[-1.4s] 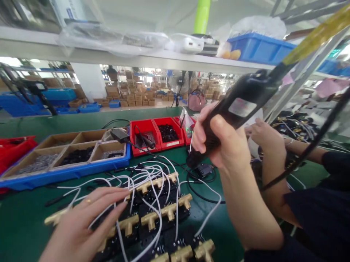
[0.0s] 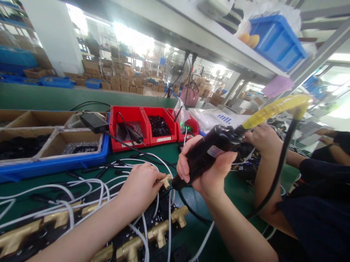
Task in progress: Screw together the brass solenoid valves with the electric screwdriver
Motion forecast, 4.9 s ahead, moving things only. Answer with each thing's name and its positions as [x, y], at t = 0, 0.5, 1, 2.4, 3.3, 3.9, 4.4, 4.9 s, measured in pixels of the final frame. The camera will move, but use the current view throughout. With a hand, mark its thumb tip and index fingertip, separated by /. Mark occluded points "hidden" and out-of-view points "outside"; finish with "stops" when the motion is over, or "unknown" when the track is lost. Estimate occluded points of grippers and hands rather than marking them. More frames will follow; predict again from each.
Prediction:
black electric screwdriver: [206, 154] [204, 155] [203, 155] [228, 141] [188, 153] [184, 154] [182, 154] [182, 157]
left hand: [163, 181]/[167, 185] [165, 178]/[166, 185] [166, 181]/[166, 187] [161, 178]/[165, 184] [158, 179]/[159, 189] stops
right hand: [235, 152]/[185, 153] [233, 154]/[185, 154] [226, 156]/[183, 156] unknown

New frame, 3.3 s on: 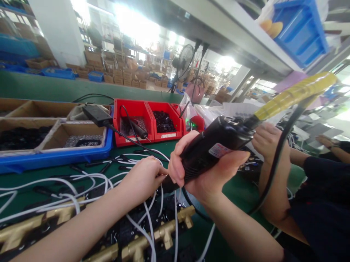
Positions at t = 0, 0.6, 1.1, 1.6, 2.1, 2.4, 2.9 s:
black electric screwdriver: [207, 151] [202, 152] [199, 152] [199, 156] hidden [200, 162] [207, 166]
left hand: [162, 176]/[163, 186] [162, 176]/[164, 186] [162, 177]/[164, 186] [163, 177]/[165, 187] [148, 178]/[152, 182] [152, 189]/[154, 193] [149, 188]/[155, 196]
right hand: [246, 149]/[178, 154] [248, 154]/[176, 157] [230, 154]/[173, 155] [218, 162]/[173, 164] unknown

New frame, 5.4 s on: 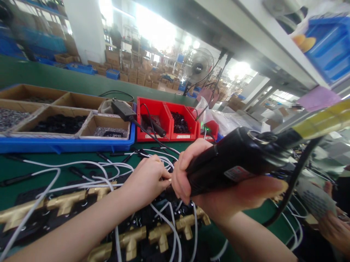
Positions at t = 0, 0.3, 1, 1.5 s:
black electric screwdriver: [221, 164] [223, 167] [235, 164] [211, 165]
left hand: [172, 176]/[171, 187] [171, 176]/[169, 188] [156, 181]/[160, 187] [148, 189]/[154, 193]

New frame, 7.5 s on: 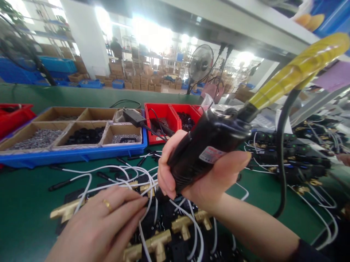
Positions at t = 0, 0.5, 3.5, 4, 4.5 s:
black electric screwdriver: [199, 152] [179, 162] hidden [114, 190] [107, 191]

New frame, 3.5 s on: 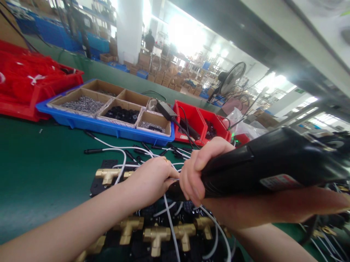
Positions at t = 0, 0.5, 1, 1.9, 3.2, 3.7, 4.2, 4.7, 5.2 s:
black electric screwdriver: hidden [237, 164] [233, 163] [225, 161] hidden hidden hidden hidden hidden

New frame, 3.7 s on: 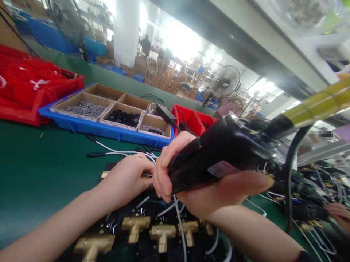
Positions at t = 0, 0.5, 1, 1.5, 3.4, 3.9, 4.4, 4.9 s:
black electric screwdriver: [207, 159] hidden hidden hidden hidden [148, 147] hidden hidden

